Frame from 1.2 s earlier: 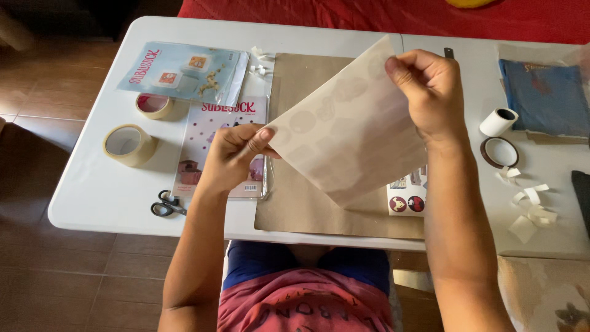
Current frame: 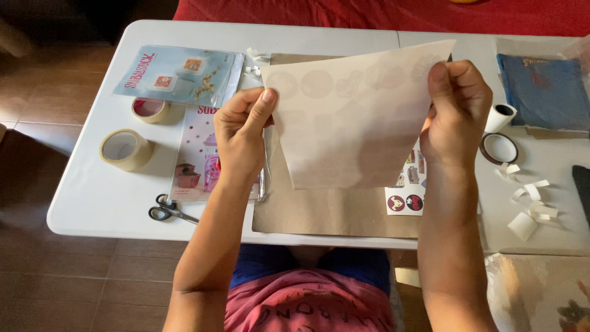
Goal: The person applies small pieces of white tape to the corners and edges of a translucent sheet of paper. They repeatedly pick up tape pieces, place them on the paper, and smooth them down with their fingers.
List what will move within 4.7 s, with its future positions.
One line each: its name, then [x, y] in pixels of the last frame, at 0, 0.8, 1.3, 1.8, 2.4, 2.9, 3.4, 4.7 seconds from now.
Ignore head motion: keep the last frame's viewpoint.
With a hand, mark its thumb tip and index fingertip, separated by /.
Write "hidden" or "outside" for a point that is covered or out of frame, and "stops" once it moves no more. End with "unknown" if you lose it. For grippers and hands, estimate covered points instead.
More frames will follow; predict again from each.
translucent sheet with white printed paper backing: [355, 122] [328, 119] [322, 105] [330, 98] [390, 112] [441, 133] [429, 138] [357, 145]
left hand: [270, 95]/[278, 100] [248, 70]/[257, 77] [274, 75]/[280, 73] [286, 126]/[284, 82] [356, 132]/[370, 88] [413, 228]/[419, 188] [418, 235]/[419, 162] [313, 126]/[316, 103]
right hand: [438, 67]/[435, 84] [370, 140]/[368, 147] [372, 147]/[377, 150] [381, 134]/[386, 132] [386, 118]/[401, 95] [412, 139]/[428, 120] [423, 150]/[438, 133] [399, 152]/[420, 130]

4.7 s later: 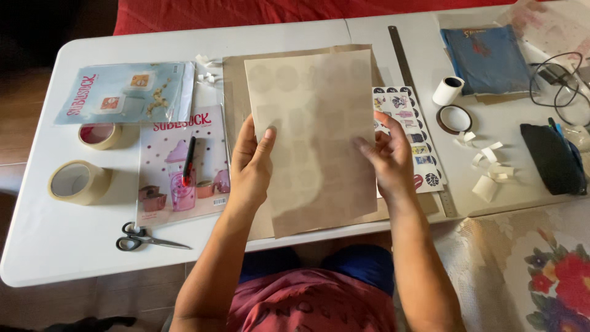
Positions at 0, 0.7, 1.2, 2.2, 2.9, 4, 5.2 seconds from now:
translucent sheet with white printed paper backing: [315, 140] [336, 159] [342, 156] [346, 151] [316, 151] [313, 167] [315, 168]
left hand: [266, 128]/[266, 105] [278, 122]/[290, 121] [282, 123]/[292, 125] [287, 106]/[294, 115] [274, 120]/[272, 118] [271, 124]/[267, 120] [264, 128]/[262, 129]
right hand: [357, 140]/[374, 115] [371, 137]/[378, 142] [377, 135]/[384, 143] [383, 133]/[388, 132] [344, 128]/[360, 98] [264, 195]/[263, 148] [271, 157]/[269, 134]

